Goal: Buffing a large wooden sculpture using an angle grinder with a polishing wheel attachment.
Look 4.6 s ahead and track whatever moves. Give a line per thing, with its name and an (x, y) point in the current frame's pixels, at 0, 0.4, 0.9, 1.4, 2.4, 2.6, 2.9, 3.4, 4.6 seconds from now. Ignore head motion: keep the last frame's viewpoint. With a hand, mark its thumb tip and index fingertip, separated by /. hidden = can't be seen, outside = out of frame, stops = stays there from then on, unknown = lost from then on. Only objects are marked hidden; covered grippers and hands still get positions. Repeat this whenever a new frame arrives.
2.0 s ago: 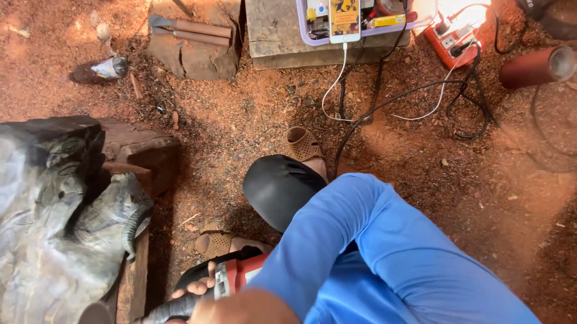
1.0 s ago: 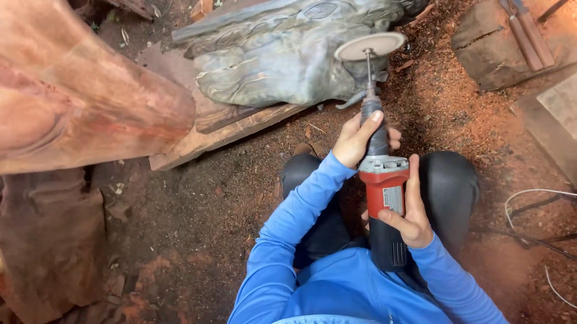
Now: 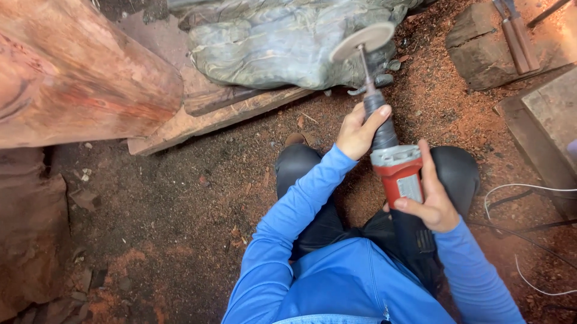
red and black grinder with polishing wheel: (397, 160) (420, 153) (426, 155) (425, 166) (382, 164) (378, 156) (357, 129) (357, 127) (379, 115)
left hand: (392, 112)/(391, 116) (391, 112)/(392, 105) (394, 117)/(397, 108) (393, 128)/(400, 127) (377, 116)/(375, 118) (372, 108)/(372, 109) (340, 78)/(348, 86) (339, 74)/(347, 85) (350, 60)/(362, 69)
right hand: (398, 203)/(426, 138) (437, 200)/(438, 129) (446, 204)/(444, 131) (443, 214)/(445, 143) (384, 203)/(406, 142) (381, 197)/(402, 136) (360, 170)/(380, 106) (358, 168)/(380, 103) (388, 212)/(404, 150)

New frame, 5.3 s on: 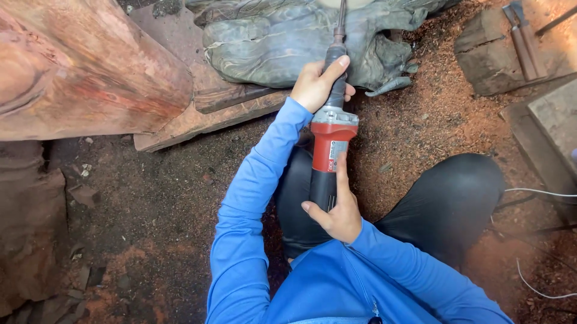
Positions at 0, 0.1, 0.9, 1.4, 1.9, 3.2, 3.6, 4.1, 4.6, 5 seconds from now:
red and black grinder with polishing wheel: (334, 121) (332, 121) (330, 119) (324, 119) (317, 120) (292, 126) (279, 128) (264, 123) stops
left hand: (343, 61)/(347, 75) (342, 62)/(345, 76) (342, 61)/(345, 74) (325, 62)/(329, 70) (307, 63)/(314, 73) (274, 73)/(286, 82) (270, 73)/(279, 85) (252, 71)/(260, 82) (259, 75)/(266, 85) (254, 73)/(262, 81)
right hand: (309, 207)/(343, 155) (305, 206)/(340, 155) (306, 201)/(340, 151) (308, 202)/(334, 150) (315, 204)/(331, 149) (296, 209)/(306, 155) (274, 208)/(293, 158) (263, 200)/(278, 151) (263, 202)/(281, 154) (270, 202)/(281, 152)

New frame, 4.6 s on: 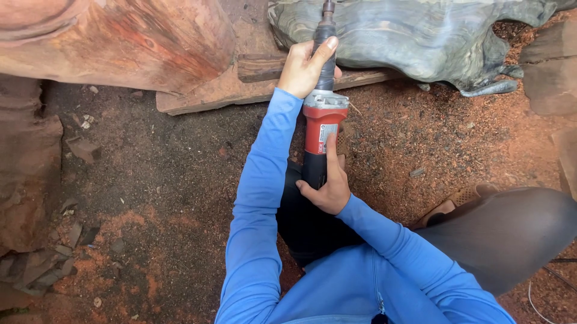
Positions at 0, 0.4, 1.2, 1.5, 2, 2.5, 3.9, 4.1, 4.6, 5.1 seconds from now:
red and black grinder with polishing wheel: (325, 104) (326, 102) (366, 103) (370, 100) (386, 94) (394, 90) (403, 94) (395, 100) (337, 98) (301, 90)
left hand: (333, 43)/(334, 56) (329, 40)/(330, 51) (360, 37)/(361, 49) (359, 36)/(361, 51) (384, 29)/(386, 45) (396, 24)/(394, 48) (410, 30)/(407, 53) (401, 32)/(399, 55) (346, 38)/(345, 55) (293, 31)/(300, 44)
right hand: (302, 184)/(332, 137) (310, 186)/(335, 135) (359, 200)/(383, 134) (364, 199)/(388, 132) (381, 193)/(407, 121) (384, 189)/(413, 116) (387, 189)/(420, 123) (376, 191)/(410, 126) (319, 185)/(359, 125) (300, 173)/(320, 113)

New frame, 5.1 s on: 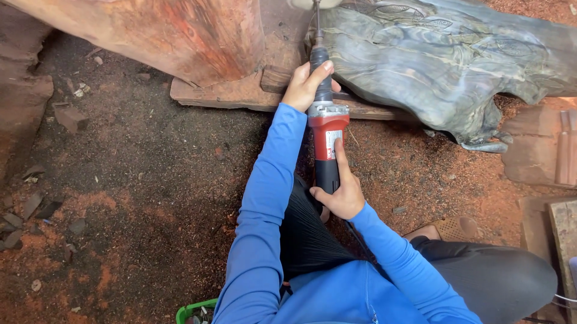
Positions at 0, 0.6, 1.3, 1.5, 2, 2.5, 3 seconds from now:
red and black grinder with polishing wheel: (328, 114) (350, 120) (434, 156) (456, 166) (480, 181) (496, 229) (468, 234)
left hand: (334, 64)/(335, 75) (355, 71)/(355, 83) (451, 110)/(445, 113) (477, 119)/(470, 120) (492, 133)/(484, 135) (541, 188)/(529, 189) (494, 184)/(506, 189)
right hand: (310, 189)/(341, 138) (333, 199)/(361, 146) (400, 237)/(439, 189) (416, 245)/(459, 199) (453, 274)/(489, 215) (458, 263)/(475, 227) (440, 270)/(434, 233)

